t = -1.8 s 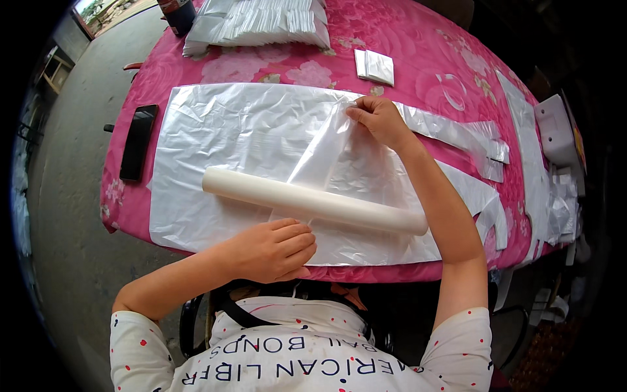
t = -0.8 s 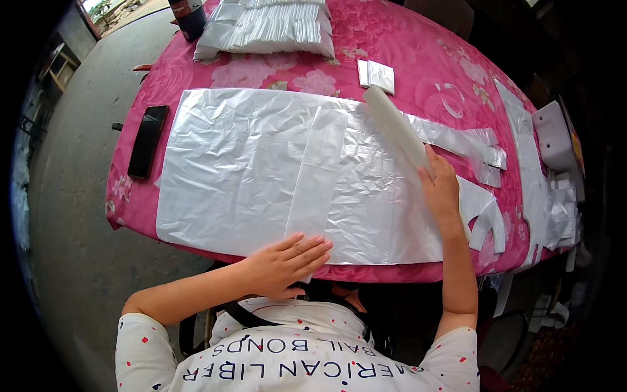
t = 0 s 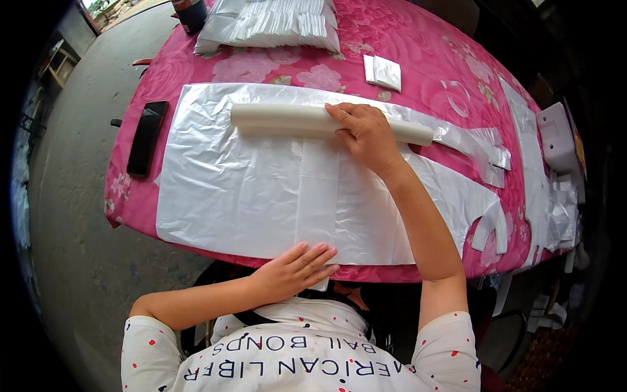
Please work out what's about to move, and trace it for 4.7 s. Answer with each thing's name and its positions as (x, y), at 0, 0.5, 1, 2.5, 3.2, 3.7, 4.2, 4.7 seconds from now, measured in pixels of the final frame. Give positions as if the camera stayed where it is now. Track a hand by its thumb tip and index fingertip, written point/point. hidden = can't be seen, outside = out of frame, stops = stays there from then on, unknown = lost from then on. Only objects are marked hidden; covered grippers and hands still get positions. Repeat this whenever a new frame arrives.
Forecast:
folded translucent plastic bag: (317, 191) (316, 212) (319, 219) (314, 214) (318, 189) (329, 192) (327, 196) (307, 183)
left hand: (307, 278)/(333, 263) (297, 273)/(318, 261) (305, 253)/(314, 213) (294, 248)/(312, 226) (306, 200)/(289, 158) (325, 214)/(325, 165) (339, 232)/(325, 167) (273, 287)/(283, 269)
right hand: (340, 131)/(328, 108) (336, 248)/(312, 232) (335, 230)/(329, 217) (334, 233)/(320, 224) (330, 199)/(336, 206) (334, 202)/(337, 206) (330, 214)/(346, 209) (292, 201)/(300, 157)

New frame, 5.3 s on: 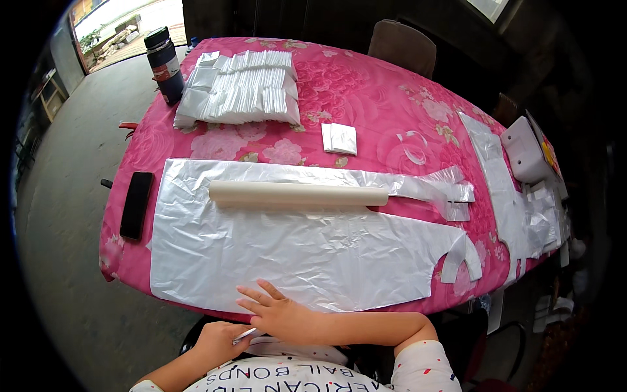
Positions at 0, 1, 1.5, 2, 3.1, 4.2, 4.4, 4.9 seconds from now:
white roller tube: (299, 193) (303, 201) (321, 252) (336, 258) (341, 259) (345, 260) (347, 261) (348, 266)
translucent plastic bag with handles: (269, 240) (269, 240) (269, 240) (369, 247) (372, 248) (372, 247) (375, 247) (324, 258)
left hand: (252, 340)/(250, 332) (265, 332)/(271, 314) (342, 305)/(343, 267) (357, 315)/(350, 286) (357, 316)/(353, 287) (361, 316)/(357, 286) (365, 310)/(369, 278) (302, 270)/(302, 263)
right hand: (263, 328)/(265, 324) (352, 224)/(359, 205) (386, 271)/(393, 246) (485, 257)/(487, 247) (465, 246)/(471, 233) (453, 246)/(456, 241) (430, 244)/(435, 234) (335, 326)/(335, 298)

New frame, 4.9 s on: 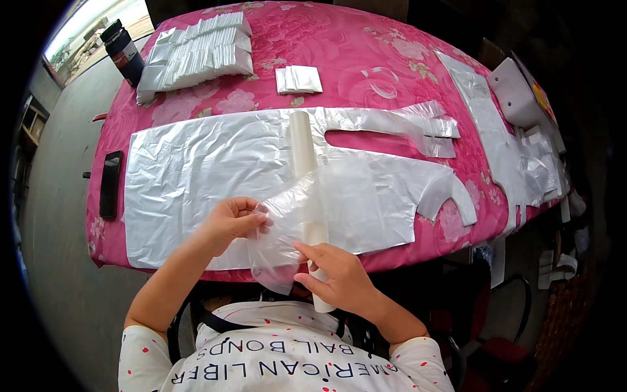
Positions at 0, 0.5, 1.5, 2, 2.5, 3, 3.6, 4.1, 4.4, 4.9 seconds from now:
translucent plastic bag with handles: (294, 206) (269, 216) (278, 212) (274, 199) (246, 193) (247, 190) (256, 187) (261, 181) (262, 176) (249, 173)
left hand: (262, 217)/(265, 212) (256, 239)/(258, 229) (266, 247)/(266, 234) (255, 242)/(260, 226) (145, 206)/(147, 190) (299, 211)/(302, 178) (310, 217)/(304, 182) (305, 216)/(302, 183) (307, 217)/(304, 182) (312, 219)/(310, 185)
right hand: (298, 277)/(294, 244) (284, 268)/(280, 242) (403, 217)/(404, 201) (335, 295)/(351, 279) (322, 301)/(327, 290) (328, 304)/(334, 297) (320, 201)/(330, 205) (373, 112)/(369, 108) (465, 115)/(459, 106) (240, 72)/(229, 69)

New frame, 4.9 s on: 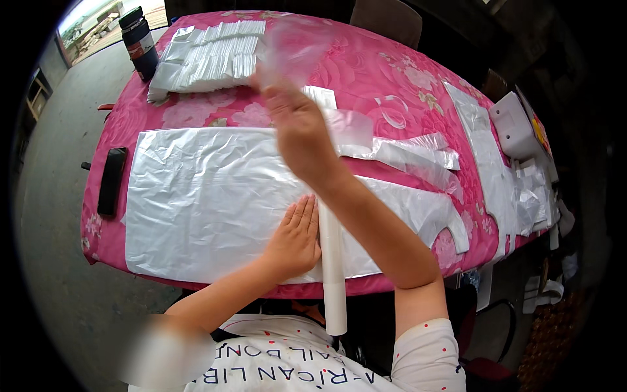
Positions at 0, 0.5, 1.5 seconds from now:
white roller tube: (330, 235) (330, 235) (313, 232)
translucent plastic bag with handles: (260, 191) (237, 196) (216, 184)
left hand: (316, 239)/(315, 207) (319, 237)/(319, 205) (278, 151)/(282, 154)
right hand: (271, 93)/(257, 86) (139, 239)/(135, 211) (317, 260)/(306, 225)

